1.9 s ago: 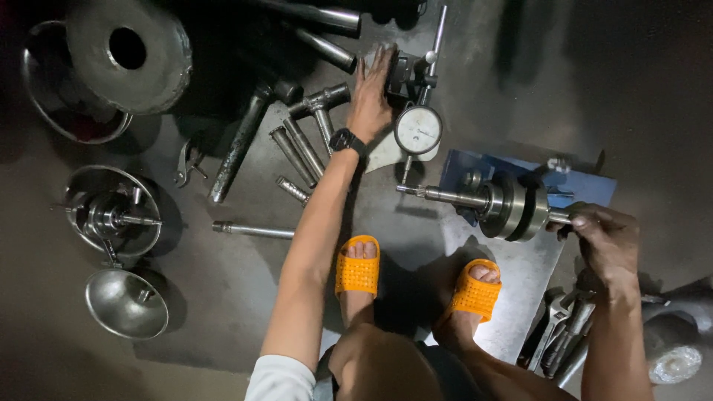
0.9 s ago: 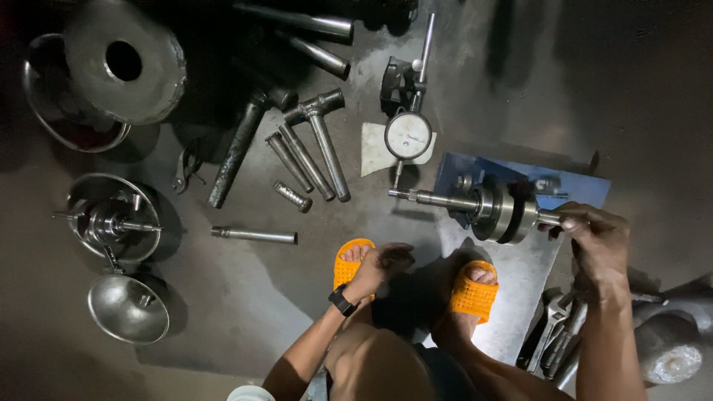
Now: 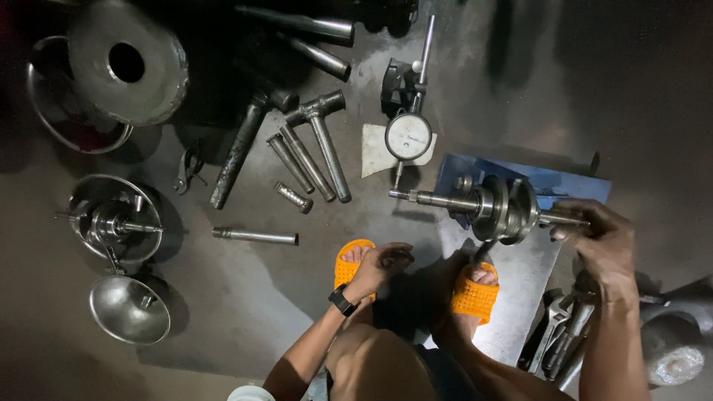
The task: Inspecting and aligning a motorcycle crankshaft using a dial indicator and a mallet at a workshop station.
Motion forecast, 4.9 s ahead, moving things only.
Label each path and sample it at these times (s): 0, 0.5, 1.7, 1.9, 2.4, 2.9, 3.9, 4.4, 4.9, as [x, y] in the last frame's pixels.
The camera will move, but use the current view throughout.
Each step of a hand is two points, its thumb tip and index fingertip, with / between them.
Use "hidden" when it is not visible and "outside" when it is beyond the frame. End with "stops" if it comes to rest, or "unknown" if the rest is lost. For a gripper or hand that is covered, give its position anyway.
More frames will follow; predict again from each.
steel motorcycle crankshaft: [505, 211] [506, 209] [505, 209] [502, 208] [540, 247] [708, 271] [106, 240] [92, 222] [113, 158]
large metal mallet: [251, 124] [251, 124] [251, 124] [251, 124] hidden hidden [275, 143] [307, 138] [361, 110]
left hand: [403, 265]/[410, 250] [405, 263]/[411, 251] [406, 260]/[412, 244] [417, 231]/[419, 217] [476, 242]/[467, 251] [640, 340]/[582, 224] [103, 264]/[99, 256] [80, 238]/[86, 247] [84, 180]/[115, 165]
right hand: [556, 234]/[563, 207] [561, 219]/[556, 217] [567, 232]/[570, 212] [560, 234]/[568, 206] [559, 285]/[572, 193] [650, 335]/outside [247, 146]/[265, 146] [261, 154]/[270, 137] [301, 117]/[347, 105]

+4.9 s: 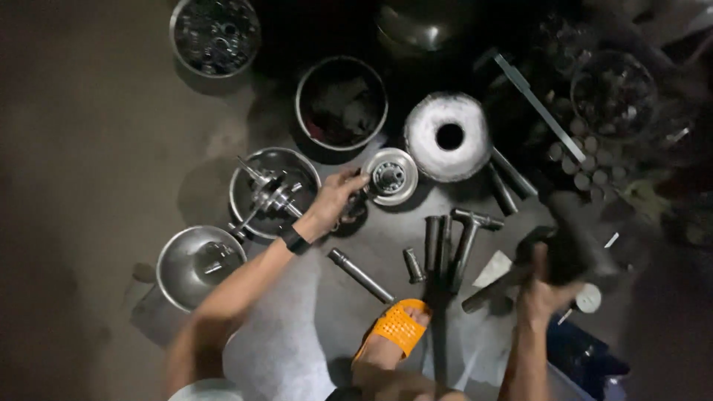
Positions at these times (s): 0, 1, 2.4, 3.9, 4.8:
steel motorcycle crankshaft: [390, 177] [399, 171] [339, 255] [620, 396] [607, 384]
large metal mallet: [554, 258] [528, 182] [407, 232] [402, 238] [402, 238]
left hand: [367, 179]/[370, 177] [380, 156]/[381, 160] [313, 261]/[315, 269] [596, 373]/[595, 373] [567, 361]/[571, 350]
right hand: [541, 245]/[574, 258] [502, 172]/[495, 180] [450, 252]/[439, 231] outside outside/[633, 398]

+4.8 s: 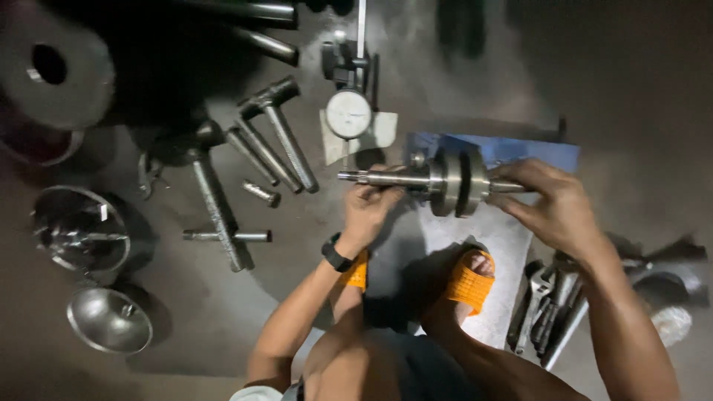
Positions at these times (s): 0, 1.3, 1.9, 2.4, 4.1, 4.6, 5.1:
left hand: [402, 189]/[401, 174] [391, 235]/[397, 226] [362, 202]/[368, 195] [331, 93]/[329, 37] [345, 89]/[336, 40] stops
right hand: [497, 202]/[497, 175] [526, 186]/[526, 182] [518, 192]/[519, 184] [516, 191]/[516, 189] [536, 196]/[516, 172] [522, 201]/[519, 171] [519, 193]/[518, 185]

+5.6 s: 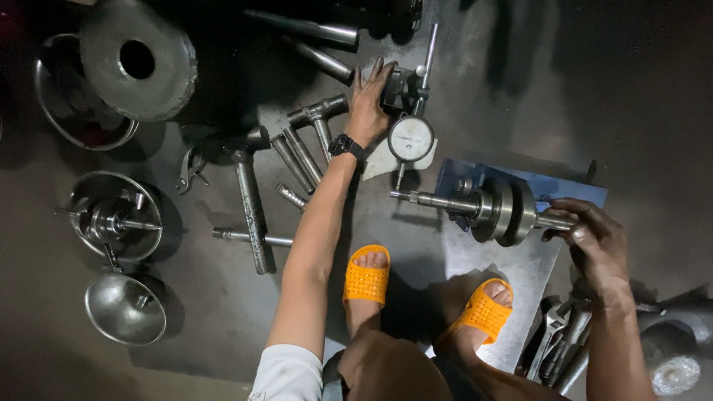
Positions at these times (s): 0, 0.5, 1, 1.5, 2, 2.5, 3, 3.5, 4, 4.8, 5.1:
steel motorcycle crankshaft: [502, 212] [503, 213] [503, 213] [503, 214] [499, 211] [502, 209] [662, 347] [392, 273] [81, 217] [110, 140] [111, 134]
large metal mallet: [247, 185] [247, 185] [247, 185] [247, 185] [247, 185] [247, 185] [247, 185] [247, 185] [243, 197] [264, 139] [112, 123]
left hand: [397, 108]/[392, 64] [387, 111]/[392, 63] [395, 110]/[392, 64] [397, 108]/[392, 63] [397, 213]/[389, 194] [438, 199]/[436, 205] outside [308, 270]/[340, 235] [79, 212]/[94, 199] [76, 148]/[104, 142] [73, 132]/[105, 126]
right hand: [572, 231]/[557, 207] [582, 223]/[560, 211] [574, 223]/[556, 223] [559, 237]/[561, 216] [552, 226]/[556, 210] [532, 202]/[529, 180] [676, 309]/[617, 236] [428, 377]/[407, 202] [229, 173]/[259, 144] [259, 133]/[255, 153] [60, 108]/[58, 106]

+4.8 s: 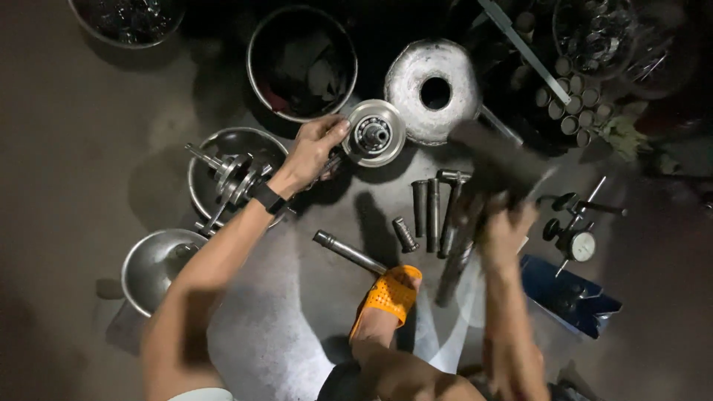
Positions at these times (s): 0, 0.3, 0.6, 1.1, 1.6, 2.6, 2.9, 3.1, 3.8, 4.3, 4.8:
steel motorcycle crankshaft: [373, 134] [376, 129] [375, 130] [344, 160] [286, 225] [688, 380] outside [673, 360] [604, 321] [604, 317] [581, 310]
large metal mallet: [488, 195] [454, 142] [495, 132] [487, 157] [381, 219] [378, 207] stops
left hand: [349, 126]/[352, 128] [359, 114]/[359, 115] [355, 116]/[357, 121] [319, 149]/[327, 150] [258, 233]/[254, 223] [667, 324]/[660, 329] outside [645, 342]/[648, 331] [562, 302]/[561, 300] [558, 298]/[559, 292] [515, 333]/[517, 321]
right hand: [512, 195]/[490, 205] [453, 119]/[446, 115] [493, 122]/[490, 136] [487, 156]/[482, 157] [382, 209]/[404, 186] outside outside [670, 377]/[681, 376] [626, 339]/[631, 332] [627, 341]/[632, 326] [631, 332]/[617, 339]

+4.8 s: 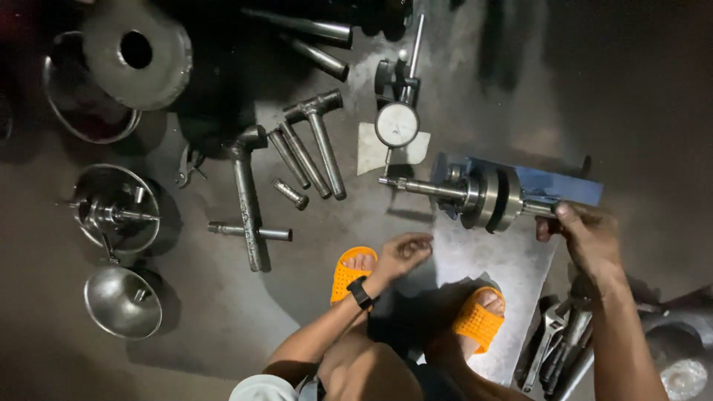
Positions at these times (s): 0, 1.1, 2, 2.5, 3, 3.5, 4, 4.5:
steel motorcycle crankshaft: [491, 198] [491, 198] [492, 201] [491, 199] [491, 200] [496, 203] [560, 285] [509, 236]
left hand: [428, 253]/[431, 238] [426, 254]/[430, 247] [424, 252]/[429, 246] [425, 251]/[428, 244] [438, 206]/[436, 197] [432, 189]/[431, 182] [397, 203]/[416, 208] [473, 189]/[535, 174]
right hand: [556, 202]/[550, 218] [548, 212]/[547, 208] [541, 224]/[546, 200] [546, 215]/[552, 203] [551, 179]/[547, 164] [494, 228]/[503, 207] [573, 297]/[574, 271] [543, 295]/[534, 277]

